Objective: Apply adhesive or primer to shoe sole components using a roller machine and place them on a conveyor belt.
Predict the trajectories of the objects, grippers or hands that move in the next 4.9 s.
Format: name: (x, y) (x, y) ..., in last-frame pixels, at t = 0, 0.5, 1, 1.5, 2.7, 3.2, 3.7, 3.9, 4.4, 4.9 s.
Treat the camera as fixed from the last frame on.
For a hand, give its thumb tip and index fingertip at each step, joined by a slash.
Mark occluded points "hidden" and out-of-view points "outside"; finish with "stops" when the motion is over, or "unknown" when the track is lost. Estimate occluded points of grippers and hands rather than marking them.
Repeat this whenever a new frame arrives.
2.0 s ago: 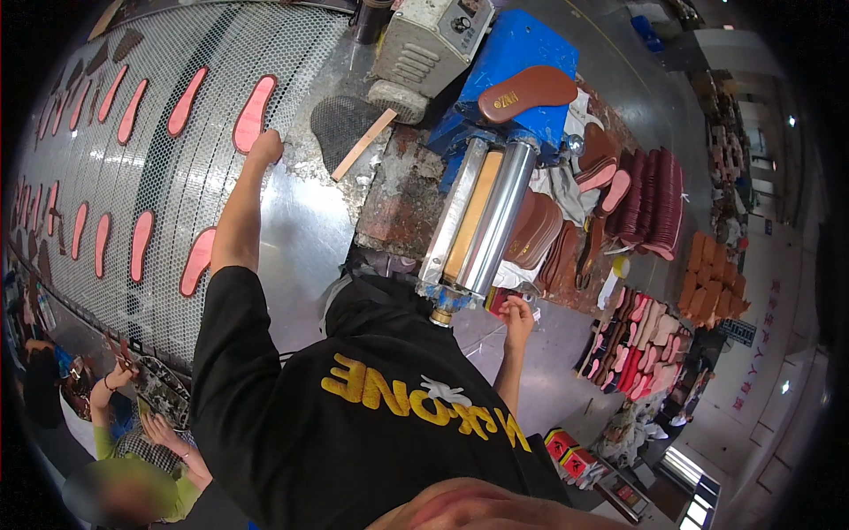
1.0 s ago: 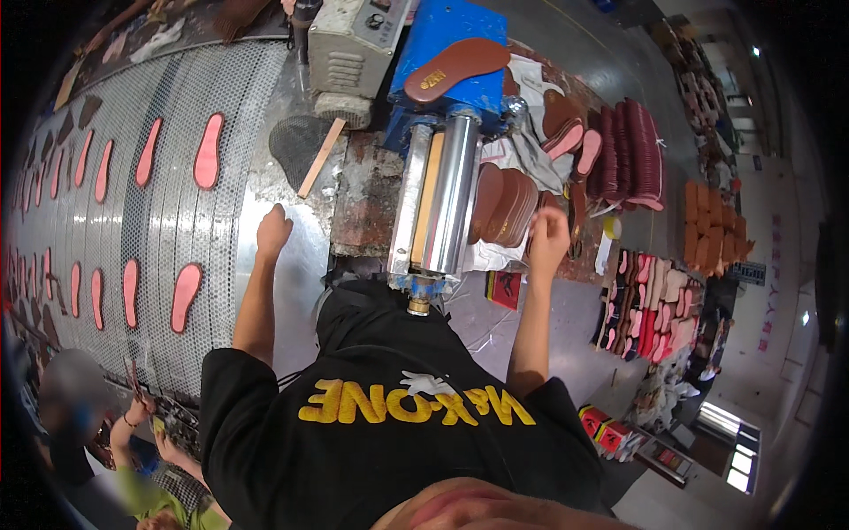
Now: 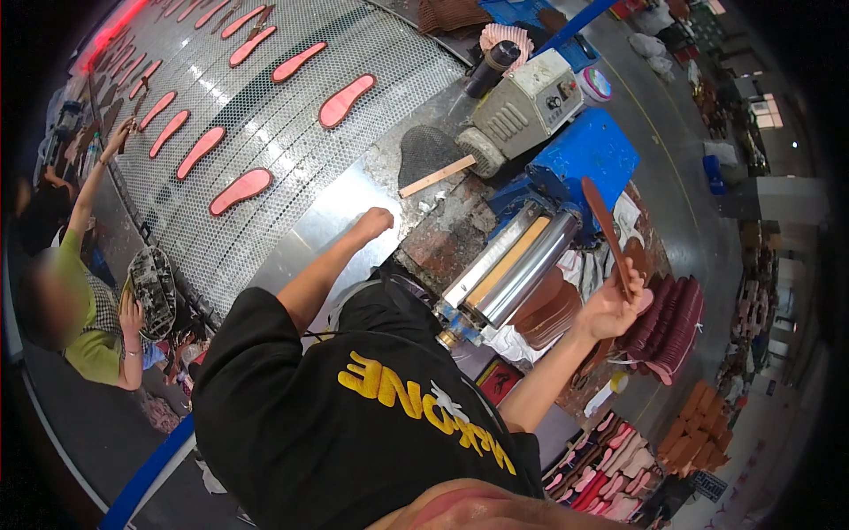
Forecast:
brown insole with pink underside: (608, 236) (597, 249) (547, 317) (482, 242) (375, 122) (364, 101) stops
brown insole with pink underside: hidden hidden hidden hidden hidden (542, 294) (576, 309) (565, 299) (474, 229) (260, 215)
left hand: (389, 221)/(391, 227) (404, 234)/(417, 228) (469, 234)/(495, 206) (453, 238)/(494, 216) (351, 126)/(351, 131) (380, 175)/(381, 169) (473, 251)/(500, 226) (480, 270)/(520, 234) (439, 230)/(469, 196) (262, 220)/(265, 213)
right hand: (627, 299)/(631, 285) (619, 299)/(631, 294) (584, 350)/(590, 343) (530, 332)/(525, 325) (479, 380)/(472, 382) (518, 296)/(526, 312) (555, 330)/(574, 308) (549, 309)/(563, 285) (505, 294)/(522, 302) (516, 296)/(519, 302)

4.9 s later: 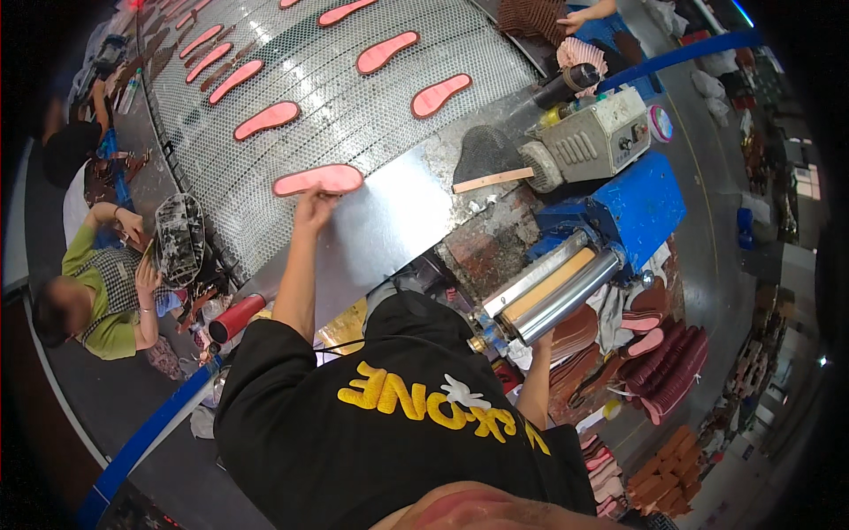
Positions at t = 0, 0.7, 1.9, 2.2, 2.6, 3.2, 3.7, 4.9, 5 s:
brown insole with pink underside: (318, 180) (290, 155) stops
brown insole with pink underside: hidden hidden (581, 322) (556, 313) (540, 259) (369, 199) (306, 198) (276, 185) (276, 185)
left hand: (318, 184)/(321, 177) (322, 183)/(324, 183) (494, 241)/(505, 231) (524, 284)/(560, 266) (519, 263)/(556, 245) (369, 211)/(372, 196) (306, 205)/(307, 205) (348, 298)/(352, 296) (355, 324)/(357, 324)
right hand: (542, 312)/(542, 319) (538, 326)/(543, 332) (561, 346)/(581, 350) (564, 355)/(587, 336) (532, 346)/(545, 335) (514, 354)/(513, 347) (520, 363)/(517, 354) (599, 336)/(603, 334) (620, 338)/(623, 338)

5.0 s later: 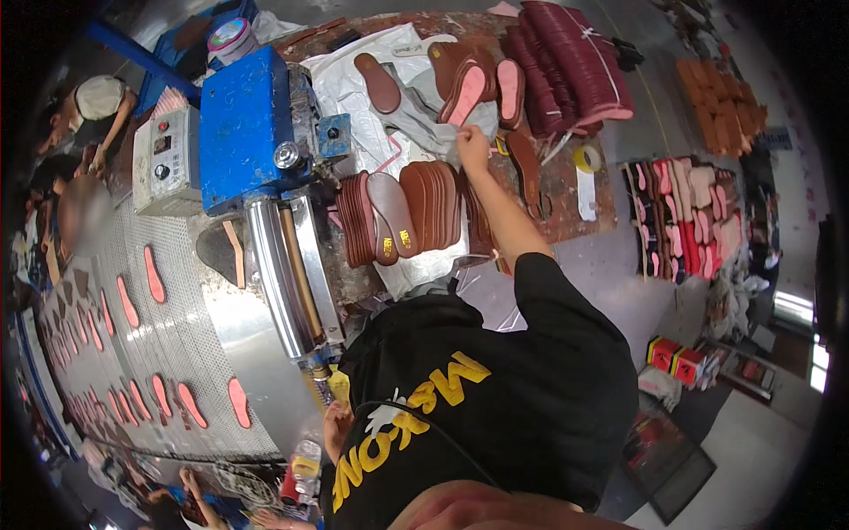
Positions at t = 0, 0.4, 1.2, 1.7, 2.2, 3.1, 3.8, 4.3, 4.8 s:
brown insole with pink underside: hidden hidden (447, 116) (348, 266) (220, 354) (173, 329) (163, 279) (143, 291) (143, 291)
brown insole with pink underside: hidden hidden (428, 97) (428, 97) (406, 140) (491, 213) (469, 279) (436, 254) (319, 265)
brown insole with pink underside: (467, 95) (471, 95) (389, 126) stops
left hand: (334, 407)/(336, 405) (364, 402)/(361, 397) (256, 361)/(255, 352) (256, 335)/(253, 326) (259, 319)/(245, 281) (187, 339)/(195, 331) (186, 294)/(187, 286) (171, 324)/(171, 326) (252, 315)/(240, 272)
right hand: (461, 132)/(465, 127) (443, 101)/(454, 107) (452, 100)/(457, 97) (415, 228)/(412, 226) (400, 165)/(403, 167) (479, 233)/(481, 218) (456, 314)/(462, 305) (427, 298)/(438, 273) (362, 266)/(341, 242)

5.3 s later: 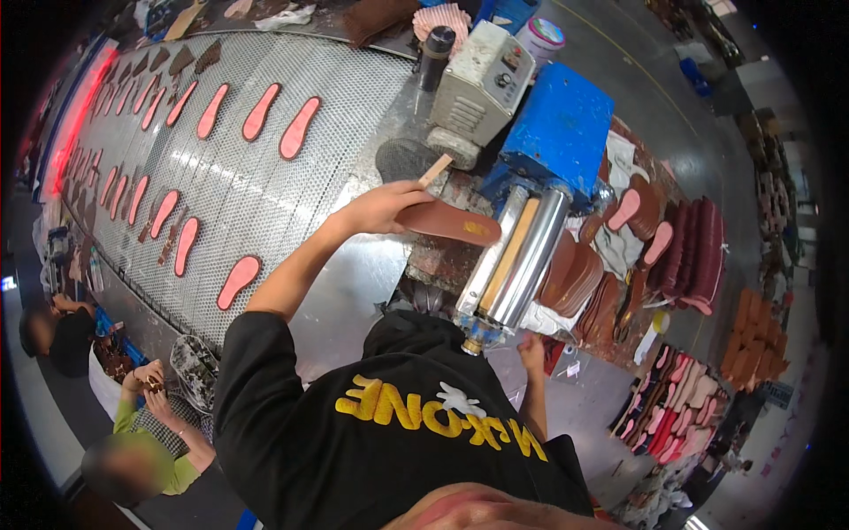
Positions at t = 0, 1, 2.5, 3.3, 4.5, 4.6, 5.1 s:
brown insole with pink underside: (448, 223) (331, 175) (324, 129) stops
brown insole with pink underside: hidden hidden hidden (600, 215) (487, 233) (479, 224) (331, 186)
left hand: (407, 227)/(431, 198) (302, 195)/(304, 190) (300, 165)/(297, 160) (350, 344)/(352, 343) (458, 239)/(480, 208) (442, 228)/(460, 198) (313, 188)/(321, 194)
right hand: (522, 345)/(526, 336) (509, 377)/(511, 373) (506, 370)/(504, 375) (580, 223)/(601, 229) (564, 289)/(571, 268) (555, 299)/(559, 283) (534, 354)/(534, 345)

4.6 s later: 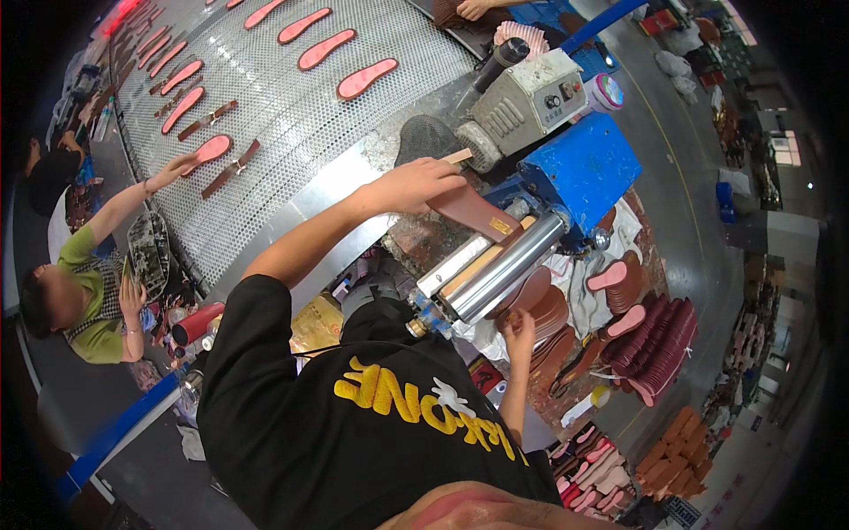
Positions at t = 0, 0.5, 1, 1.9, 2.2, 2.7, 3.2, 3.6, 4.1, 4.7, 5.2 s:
brown insole with pink underside: (472, 212) (347, 131) (357, 89) (401, 100) (391, 82) stops
brown insole with pink underside: hidden hidden (515, 290) (537, 301) (522, 316) (459, 229) (337, 197) (232, 192) (225, 174) (211, 165) (211, 165)
brown insole with pink underside: hidden hidden hidden hidden (548, 286) (516, 280) (526, 298) (535, 314) (547, 336) (497, 278) (428, 210)
left hand: (434, 205)/(464, 183) (330, 125)/(334, 135) (342, 88)/(341, 90) (394, 94)/(387, 81) (455, 192)/(482, 172) (429, 228)/(467, 202) (334, 207)/(344, 188) (232, 195)/(235, 190) (236, 180)/(239, 179) (444, 267)/(490, 239) (400, 224)/(421, 192)
right hand: (510, 324)/(519, 310) (467, 372)/(471, 363) (441, 391)/(446, 383) (521, 315)/(540, 324) (524, 351)/(549, 326) (496, 283)/(510, 298) (516, 301)/(524, 313) (521, 310)/(526, 317) (525, 365)/(539, 357) (510, 323)/(543, 310) (452, 350)/(452, 343)

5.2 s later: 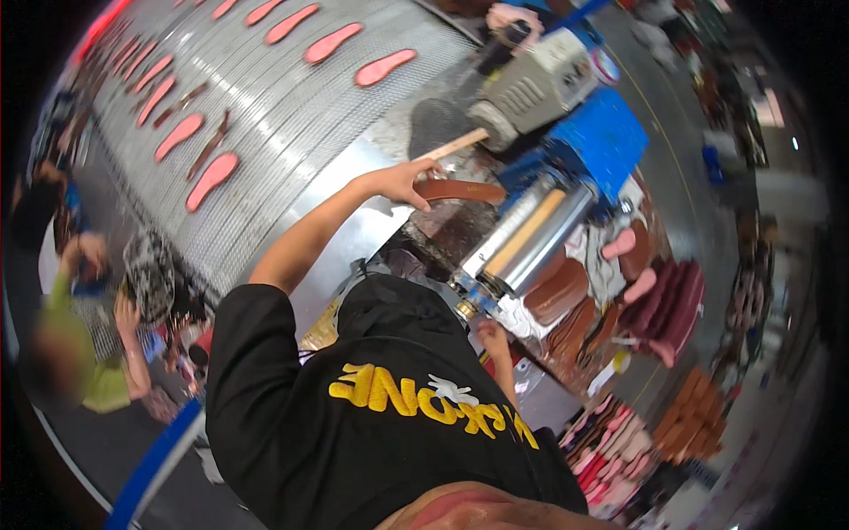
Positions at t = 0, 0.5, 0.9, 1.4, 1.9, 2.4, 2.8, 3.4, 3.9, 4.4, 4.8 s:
brown insole with pink underside: (458, 191) (256, 217) (238, 219) (223, 203) stops
stack of brown insoles: (637, 249) (637, 249) (637, 249) (637, 249) (639, 255) (637, 247) (645, 256) (675, 315) (636, 199) (618, 140) (621, 145)
left hand: (428, 208)/(444, 174) (260, 221)/(269, 211) (238, 222)/(247, 218) (286, 226)/(290, 229) (356, 319)/(357, 318) (322, 333)/(322, 335) (330, 253)/(333, 255) (617, 331)/(663, 276) (621, 218)/(601, 162) (616, 116)/(599, 118) (584, 109)/(570, 114)
right hand: (480, 332)/(479, 324) (479, 332)/(475, 331) (474, 333)/(470, 330) (536, 304)/(530, 305) (627, 259)/(636, 267) (623, 244)/(640, 256) (637, 256)/(647, 264) (674, 341)/(679, 296) (667, 195)/(672, 169) (634, 132)/(659, 133) (605, 141)/(642, 128)

